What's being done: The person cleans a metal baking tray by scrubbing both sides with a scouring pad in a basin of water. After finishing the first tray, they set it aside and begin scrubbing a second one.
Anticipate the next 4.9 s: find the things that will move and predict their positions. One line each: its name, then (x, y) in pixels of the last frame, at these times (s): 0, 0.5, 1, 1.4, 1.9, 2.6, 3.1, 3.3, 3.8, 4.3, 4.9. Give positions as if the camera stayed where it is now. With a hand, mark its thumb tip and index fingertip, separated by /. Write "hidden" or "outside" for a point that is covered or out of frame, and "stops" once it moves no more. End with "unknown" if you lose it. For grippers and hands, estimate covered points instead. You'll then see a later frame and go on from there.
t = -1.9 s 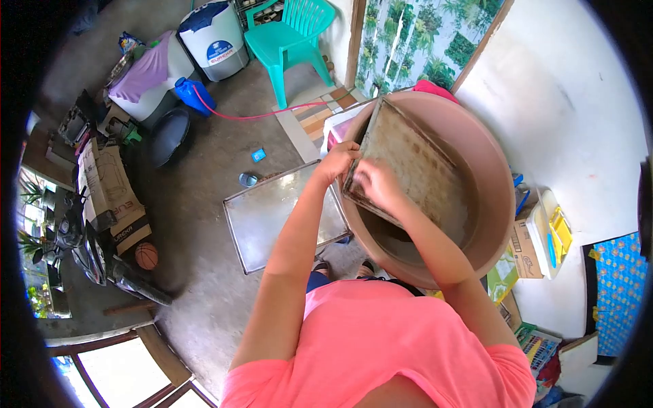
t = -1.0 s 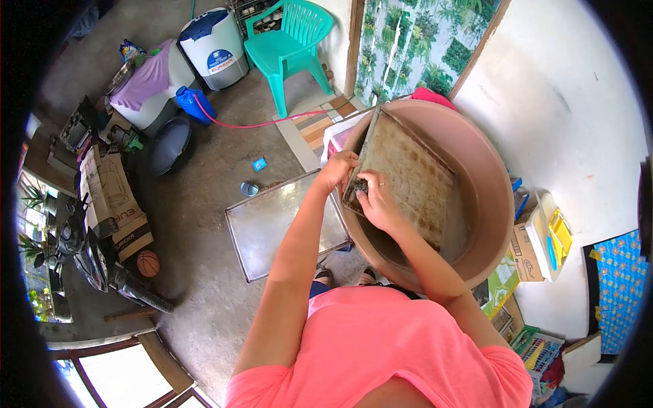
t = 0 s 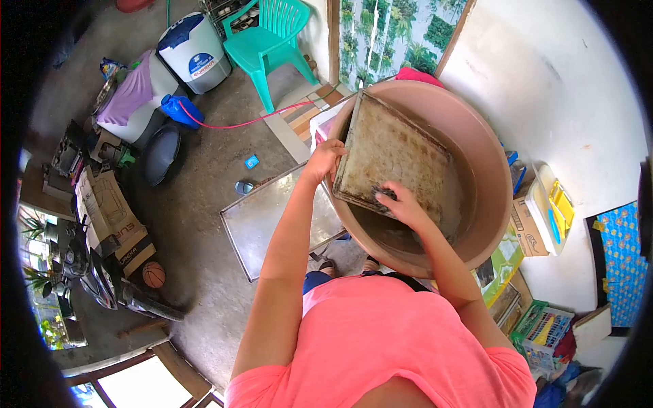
dark metal scouring pad: (387, 195) (359, 201) (393, 202) (415, 202) (435, 202) (395, 211) (419, 219) (403, 210) (348, 182) (351, 157) (343, 173)
right hand: (378, 198)/(379, 190) (357, 201)/(354, 194) (350, 197)/(349, 194) (368, 205)/(367, 201) (433, 194)/(434, 191) (398, 222)/(393, 212) (424, 224)/(418, 217) (381, 207)/(377, 201) (358, 193)/(353, 186) (354, 173)/(351, 166) (349, 182)/(350, 178)

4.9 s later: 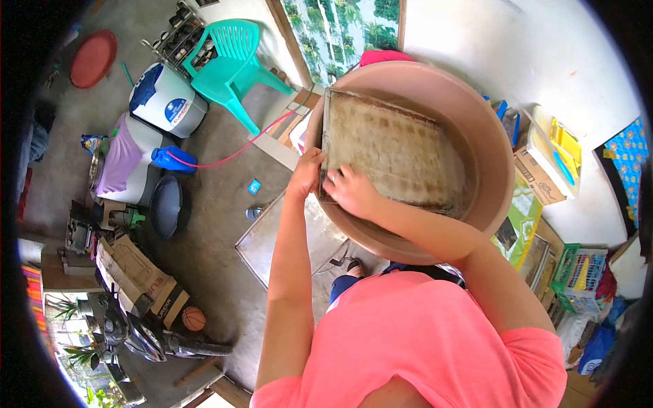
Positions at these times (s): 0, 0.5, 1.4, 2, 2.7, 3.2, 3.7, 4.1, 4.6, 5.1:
dark metal scouring pad: (326, 184) (328, 171) (326, 166) (390, 175) (444, 186) hidden hidden hidden hidden hidden
left hand: (322, 153)/(325, 158) (322, 154)/(326, 159) (323, 154)/(325, 159) (323, 154)/(323, 157) (328, 160)/(321, 159) (326, 158)/(315, 149) (326, 155)/(317, 162) stops
right hand: (334, 190)/(335, 186) (330, 180)/(330, 175) (335, 181)/(327, 174) (400, 206)/(392, 198) (444, 191)/(442, 181) (430, 200)/(429, 199) (430, 203)/(429, 201) (441, 202)/(440, 203) (440, 202)/(440, 202) (452, 196)/(454, 193)

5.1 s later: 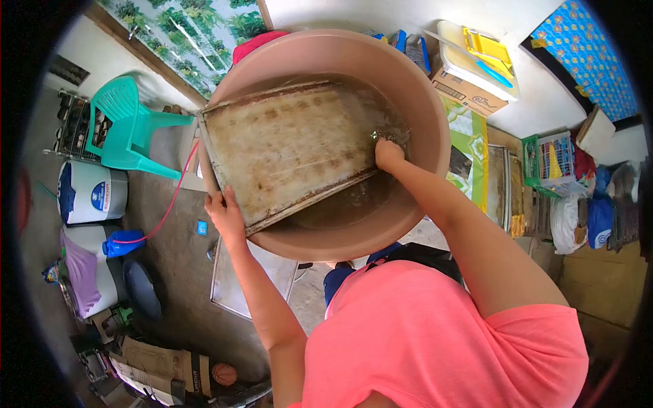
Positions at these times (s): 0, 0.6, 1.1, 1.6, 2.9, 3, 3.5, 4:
dark metal scouring pad: hidden hidden hidden (273, 100) (314, 86) (312, 87) (298, 93) (215, 116)
right hand: (382, 154)/(383, 149) (372, 162)/(373, 159) (373, 168)/(365, 161) (278, 100)/(272, 94) (321, 88)/(317, 84) (279, 90)/(276, 90) (300, 95)/(296, 88) (225, 113)/(220, 110)

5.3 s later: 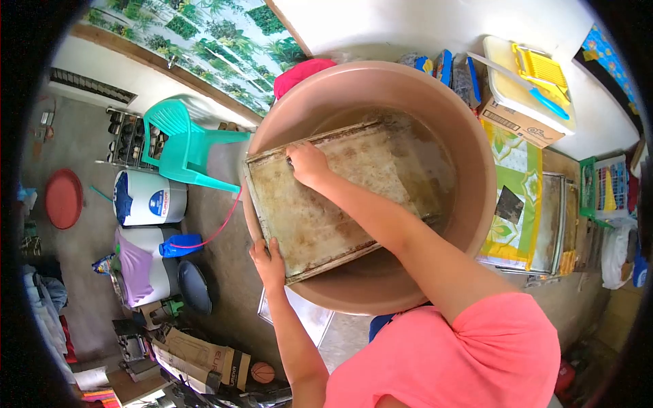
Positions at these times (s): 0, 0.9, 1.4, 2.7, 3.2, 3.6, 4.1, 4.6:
stained metal baking tray: (330, 199) (331, 200) (328, 200) (316, 203) (319, 203) (318, 204) (317, 203) (328, 203)
dark metal scouring pad: (291, 160) (414, 175) (380, 123) (240, 163) (263, 151) (289, 144) (319, 133) (269, 166)
right hand: (301, 160)/(296, 156) (422, 185)/(418, 178) (384, 125)/(381, 119) (243, 165)/(239, 160) (269, 155)/(264, 139) (290, 149)/(286, 132) (319, 135)/(320, 124) (272, 166)/(272, 163)

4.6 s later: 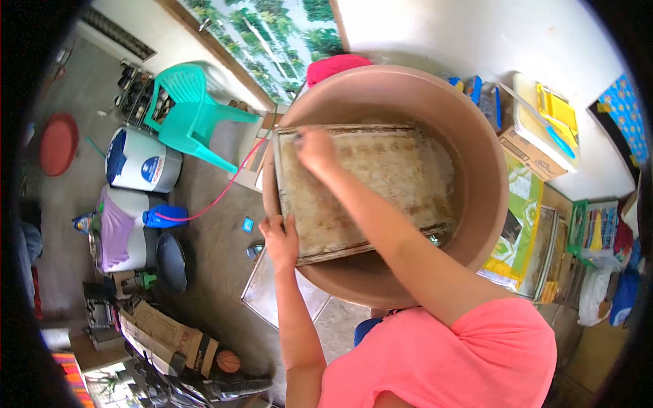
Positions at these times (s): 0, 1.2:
dark metal scouring pad: (299, 143) (415, 160)
right hand: (302, 144)/(302, 141) (421, 161)/(416, 157)

